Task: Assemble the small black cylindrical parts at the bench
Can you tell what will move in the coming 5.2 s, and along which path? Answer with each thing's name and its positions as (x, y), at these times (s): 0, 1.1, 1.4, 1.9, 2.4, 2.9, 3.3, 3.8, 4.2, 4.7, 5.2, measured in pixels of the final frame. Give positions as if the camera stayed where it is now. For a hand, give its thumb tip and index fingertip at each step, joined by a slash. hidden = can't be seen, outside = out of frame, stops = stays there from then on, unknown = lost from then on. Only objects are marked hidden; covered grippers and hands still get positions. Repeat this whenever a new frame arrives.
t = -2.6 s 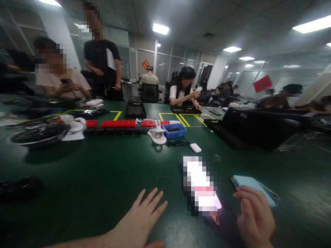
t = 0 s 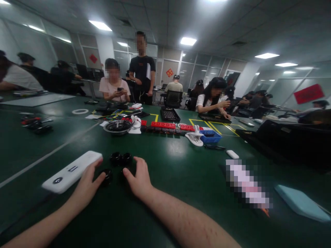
black cylindrical part: (115, 159) (131, 149) (164, 148) (174, 148) (173, 148) (168, 144) (145, 161) (178, 202) (173, 188) stops
black cylindrical part: (126, 160) (140, 150) (172, 149) (182, 149) stops
black cylindrical part: (106, 176) (132, 157) (166, 155) (175, 155) stops
black cylindrical part: (123, 176) (136, 158) (169, 157) (179, 156) stops
left hand: (102, 170)/(99, 159) (130, 148)/(129, 144) (163, 147)/(162, 143) (172, 145)/(171, 143) (170, 151)/(176, 141) (170, 149)/(169, 144) (149, 166)/(148, 159) (181, 217)/(180, 199) (174, 199)/(173, 187) (173, 196)/(173, 184) (173, 199)/(175, 190)
right hand: (125, 170)/(134, 157) (140, 151)/(144, 147) (173, 149)/(174, 146) (184, 147)/(184, 145) (192, 147)/(187, 147) (192, 146)/(188, 146) (193, 146)/(190, 145) (190, 167)/(187, 161) (172, 195)/(176, 172) (175, 196)/(176, 170) (179, 191)/(181, 166)

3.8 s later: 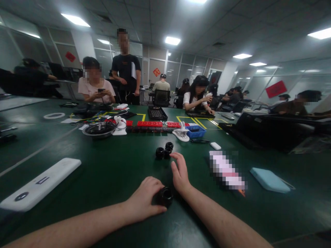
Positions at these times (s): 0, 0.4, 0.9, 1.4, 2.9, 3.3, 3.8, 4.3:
black cylindrical part: (165, 197) (161, 184) (161, 182) (161, 184) (162, 184) (163, 179) (161, 183) (161, 184)
left hand: (166, 210)/(166, 193) (160, 194)/(159, 183) (159, 192)/(160, 180) (159, 195)/(161, 186) (160, 194)/(161, 180) stops
right hand: (174, 161)/(171, 156) (157, 190)/(161, 168) (160, 191)/(160, 166) (163, 186)/(165, 161) (163, 192)/(160, 165) (162, 188)/(161, 166) (158, 190)/(163, 166) (158, 192)/(163, 163)

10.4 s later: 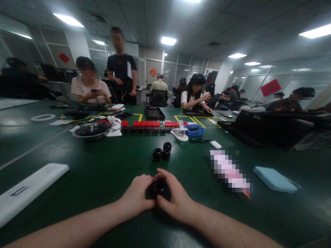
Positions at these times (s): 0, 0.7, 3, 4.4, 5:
left hand: (157, 200)/(157, 188) (159, 202)/(157, 189) (161, 203)/(157, 187) (154, 197)/(158, 181) (154, 195)/(156, 182)

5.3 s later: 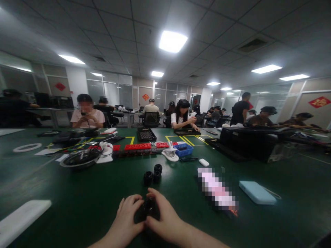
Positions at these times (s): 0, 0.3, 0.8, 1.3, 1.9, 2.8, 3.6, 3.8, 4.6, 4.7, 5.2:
black cylindrical part: (148, 208) (150, 203) (149, 204) (149, 204) (150, 204) (148, 206) (147, 208) (149, 203) (146, 203) (146, 201) (147, 196)
left hand: (143, 221)/(146, 205) (144, 215)/(145, 199) (146, 217)/(144, 203) (147, 216)/(145, 203) (147, 218)/(144, 206) (147, 218)/(145, 206) (149, 219)/(146, 206) (148, 219)/(146, 205) (145, 214)/(146, 203) (143, 212)/(145, 200) (146, 209)/(145, 197)
right hand: (150, 221)/(149, 190) (146, 212)/(151, 186) (146, 214)/(151, 188) (149, 210)/(149, 188) (149, 212)/(149, 189) (146, 213)/(152, 186) (153, 199)/(153, 184) (149, 208)/(149, 187) (149, 213)/(147, 187) (148, 210)/(148, 184) (143, 198)/(148, 181)

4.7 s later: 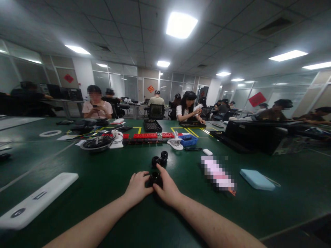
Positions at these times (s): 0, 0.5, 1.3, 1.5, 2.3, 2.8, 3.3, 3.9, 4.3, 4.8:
black cylindrical part: (164, 155) (164, 155) (164, 155) (161, 153) (158, 147) stops
black cylindrical part: (156, 162) (156, 162) (156, 162) (154, 160) (153, 152) (152, 152) (150, 152) stops
black cylindrical part: (163, 163) (163, 163) (163, 163) (161, 159) (159, 152) (159, 152) (158, 152) (156, 152) stops
left hand: (153, 187)/(154, 178) (155, 184)/(153, 176) (154, 166)/(154, 156) (155, 165)/(155, 158) (154, 155)/(152, 151) (153, 156)/(151, 150) (152, 156)/(149, 151) (151, 155)/(147, 150) (143, 164)/(139, 156) (159, 186)/(154, 177)
right hand: (157, 185)/(157, 164) (152, 176)/(156, 163) (162, 165)/(166, 151) (162, 162)/(165, 150) (158, 156)/(161, 146) (158, 156)/(162, 146) (159, 155)/(162, 149) (158, 155)/(160, 151) (162, 160)/(161, 159) (153, 177)/(153, 172)

